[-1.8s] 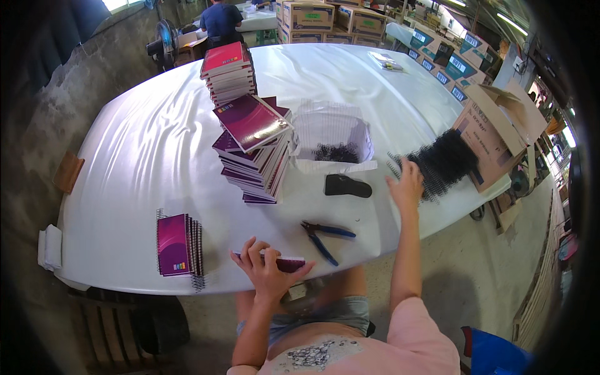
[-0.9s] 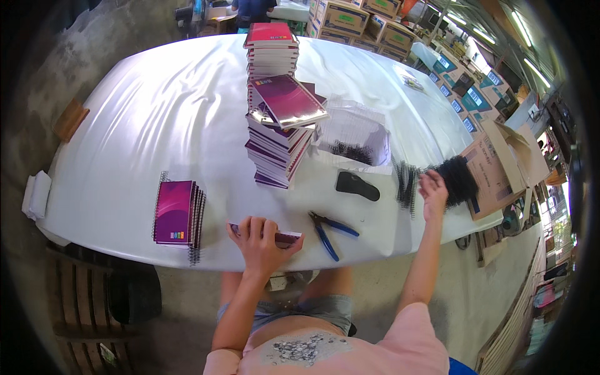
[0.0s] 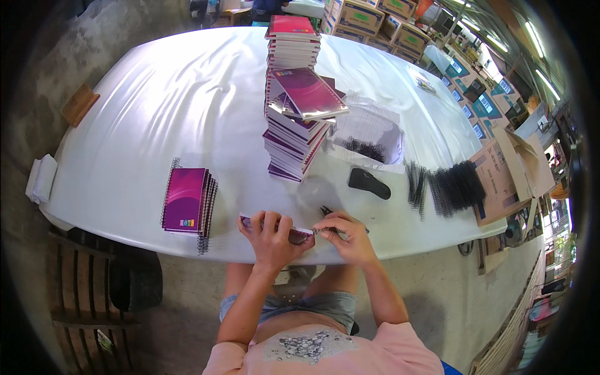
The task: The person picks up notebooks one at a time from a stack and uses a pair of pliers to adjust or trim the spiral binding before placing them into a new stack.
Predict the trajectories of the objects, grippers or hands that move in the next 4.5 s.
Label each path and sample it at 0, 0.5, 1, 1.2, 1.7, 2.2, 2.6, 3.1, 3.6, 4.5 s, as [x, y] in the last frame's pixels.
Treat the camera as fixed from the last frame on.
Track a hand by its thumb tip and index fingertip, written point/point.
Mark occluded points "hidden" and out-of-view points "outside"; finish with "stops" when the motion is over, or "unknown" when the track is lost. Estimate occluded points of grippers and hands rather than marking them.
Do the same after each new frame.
blue-handled pliers: [331, 215] [331, 215] [331, 215] [331, 215] [331, 215] [331, 215] [331, 215] [332, 217] [270, 258] [324, 228]
black rubber pad: [368, 183] [368, 183] [355, 210] [332, 233] [300, 257] [273, 223] [304, 195] [355, 183] stops
purple notebook: [278, 230] [275, 230] [283, 239] [284, 239] [275, 235] [285, 234] [285, 232] [268, 216] [251, 210] [204, 243]
black spiral coil: [333, 231] [331, 240] [333, 253] [338, 259] [322, 256] [303, 238] [292, 230] [274, 210] [259, 211] [202, 226]
left hand: [308, 233]/[288, 227] [304, 239]/[285, 227] [301, 246]/[279, 232] [299, 245]/[280, 230] [293, 242]/[271, 227] [291, 240]/[251, 210] [291, 237]/[250, 214] [264, 226]/[224, 214] [254, 231]/[223, 226] [177, 235]/[130, 222]
right hand: [323, 234]/[317, 226] [320, 239]/[312, 227] [346, 228]/[344, 215] [330, 246]/[321, 236] [316, 235]/[307, 229] [299, 223]/[283, 215] [328, 203]/[314, 192] [332, 236]/[343, 210] [278, 270]/[272, 243] [217, 241]/[190, 186]

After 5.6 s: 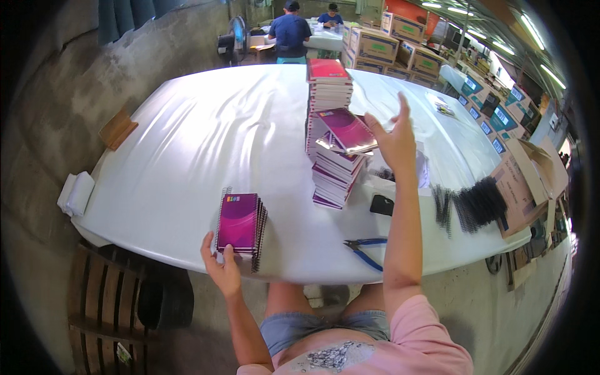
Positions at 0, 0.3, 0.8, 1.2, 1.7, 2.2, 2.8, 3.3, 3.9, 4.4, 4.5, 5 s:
black rubber pad: [383, 205] [383, 205] [383, 205] [383, 205] [383, 205] [383, 205] [383, 205] [392, 205] [359, 251] [358, 255] [334, 244] [323, 235]
purple notebook: [349, 129] [374, 121] [310, 254] [315, 255] [319, 255] [316, 255] [316, 254] [322, 261] [326, 259] [317, 253] [323, 256] [325, 253]
black spiral coil: hidden hidden hidden [443, 193] [467, 178] [367, 251] [357, 257] [374, 269] [363, 270] [350, 263] [347, 259] [340, 258]
left hand: [226, 248]/[211, 234] [234, 246]/[210, 232] [341, 263]/[324, 250] [342, 256]/[325, 251] [345, 255]/[329, 252] [345, 256]/[329, 252] [345, 262]/[327, 250] [340, 268]/[323, 256] [337, 267]/[320, 254] [333, 258]/[306, 237] [333, 257]/[301, 234] [334, 260]/[299, 233]
right hand: [360, 126]/[390, 104] [384, 135]/[412, 100] [366, 250]/[368, 222] [444, 198]/[446, 190] [468, 190]/[466, 170] [360, 252]/[358, 245] [353, 258]/[351, 248] [398, 219]/[396, 204] [362, 256]/[347, 250] [350, 252]/[336, 246] [348, 251]/[334, 244] [340, 239]/[323, 230]

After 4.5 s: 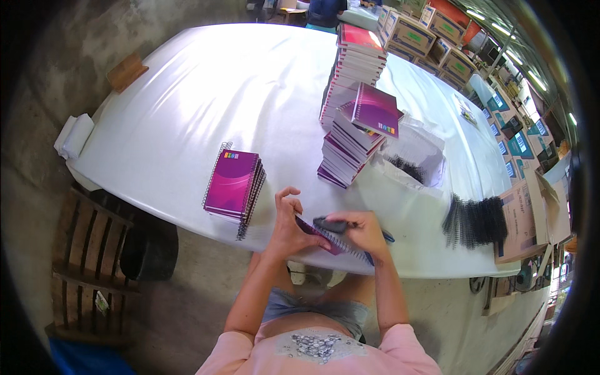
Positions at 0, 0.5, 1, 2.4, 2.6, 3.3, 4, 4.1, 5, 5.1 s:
blue-handled pliers: [386, 237] [386, 237] [386, 237] [341, 247] [353, 233] [362, 238] stops
black rubber pad: [332, 225] [322, 214] [393, 200] stops
purple notebook: [317, 235] [319, 232] [324, 235] [282, 207] [269, 211] [233, 182] [230, 185] stops
purple notebook: [376, 110] [376, 110] [376, 110] [376, 110] [376, 110] [376, 110] [376, 110] [376, 110] [332, 221] [311, 224]
black spiral coil: [341, 244] [334, 241] [327, 226] [288, 202] [267, 196] [216, 168] [219, 170] [216, 169] hidden hidden
left hand: [327, 239]/[298, 207] [328, 242]/[296, 206] [314, 225]/[303, 214] [283, 227]/[268, 233] [246, 224]/[226, 219] [199, 191]/[208, 181] [184, 198]/[208, 180] [178, 204]/[197, 182] [311, 215]/[316, 208] [306, 222]/[313, 217]
right hand: [344, 236]/[331, 225] [339, 221]/[322, 208] [394, 217]/[393, 195] [334, 257]/[337, 233] [342, 244]/[356, 221] [253, 146]/[252, 142] [263, 157]/[253, 158] [263, 158]/[259, 153] [404, 217]/[421, 195] [442, 205]/[459, 196]

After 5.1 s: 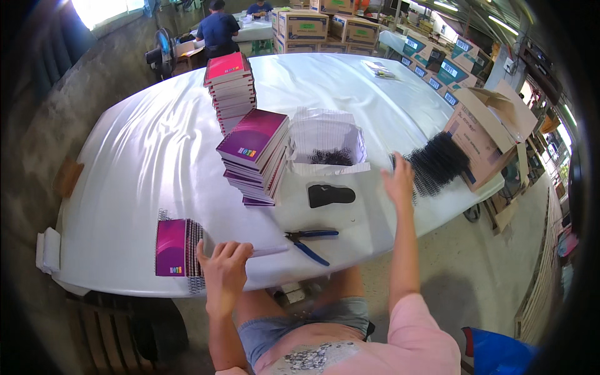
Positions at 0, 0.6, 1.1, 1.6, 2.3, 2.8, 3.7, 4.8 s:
black rubber pad: [330, 195] [330, 195] [330, 195] [330, 195] [330, 195] [330, 195] [328, 226] [292, 260]
purple notebook: [251, 252] [268, 252] [263, 251] [253, 249] [253, 244] [267, 254] [274, 259] [263, 256]
black spiral coil: hidden [410, 146] [304, 238] [297, 238] [304, 243] [307, 250] [318, 258] [296, 262]
left hand: [242, 253]/[245, 247] [292, 246]/[256, 249] [281, 245]/[252, 246] [277, 246]/[248, 245] [286, 241]/[254, 236] [285, 255]/[259, 247] [289, 263]/[263, 255] [283, 261]/[243, 244]
right hand: [377, 172]/[390, 154] [403, 152]/[398, 144] [295, 243]/[289, 235] [288, 242]/[282, 238] [279, 252]/[279, 242] [300, 252]/[294, 240] [323, 234]/[311, 222] [290, 248]/[270, 245]

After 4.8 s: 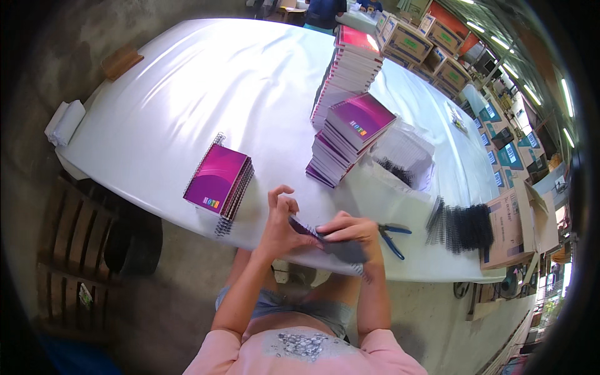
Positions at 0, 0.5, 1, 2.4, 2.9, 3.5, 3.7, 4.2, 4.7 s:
blue-handled pliers: [391, 235] [391, 235] [391, 235] [351, 238] [363, 236] stops
black rubber pad: [343, 248] [305, 229] [337, 197] [343, 201] stops
purple notebook: [304, 230] [312, 235] [313, 231] [271, 207] [221, 164] [219, 178] stops
purple notebook: [362, 117] [362, 117] [362, 117] [362, 117] [362, 117] [362, 117] [362, 117] [366, 147] [283, 230]
black spiral coil: [336, 251] [332, 246] [323, 226] [266, 192] [247, 187] [237, 192] hidden hidden hidden
left hand: [322, 244]/[295, 209] [316, 244]/[289, 204] [296, 218]/[280, 205] [236, 216]/[208, 213] [170, 180]/[148, 157] [193, 192]/[191, 181] [185, 195]/[170, 184] [284, 202]/[251, 163] [306, 245]/[302, 238]
right hand: [340, 235]/[327, 223] [325, 229]/[307, 218] [361, 221]/[366, 194] [331, 245]/[342, 224] [222, 156]/[233, 114] [281, 139]/[314, 109] [375, 109]/[420, 103] [360, 174]/[422, 137] [435, 210]/[447, 209]

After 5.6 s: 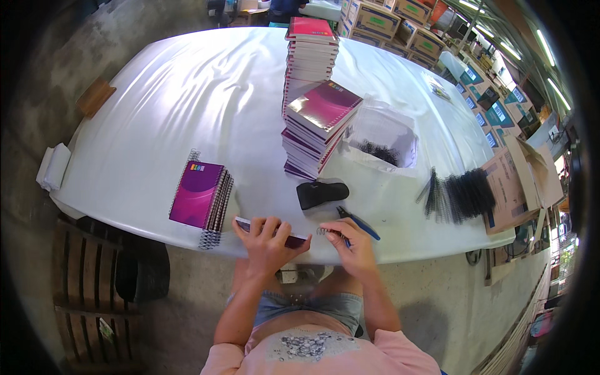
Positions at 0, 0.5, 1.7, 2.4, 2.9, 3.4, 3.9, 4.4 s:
black rubber pad: [322, 194] [322, 194] [341, 225] [298, 242] [281, 219] [280, 221] [295, 227] [307, 201]
purple notebook: [273, 233] [275, 231] [286, 238] [279, 234] [285, 231] stops
black spiral coil: [330, 232] [328, 234] [325, 240] [326, 248] [311, 235] [311, 238] [306, 239] [295, 231]
left hand: [306, 234]/[286, 233] [307, 237]/[290, 235] [304, 243]/[282, 231] [284, 236]/[271, 226] [284, 229]/[251, 214] [296, 238]/[256, 211] [295, 239]/[256, 212] [281, 227]/[254, 213]
right hand: [328, 236]/[322, 228] [321, 240]/[315, 231] [334, 226]/[325, 215] [314, 229]/[294, 223] [305, 227]/[280, 221] [289, 223]/[273, 216] [287, 228]/[270, 219] [328, 205]/[312, 191]

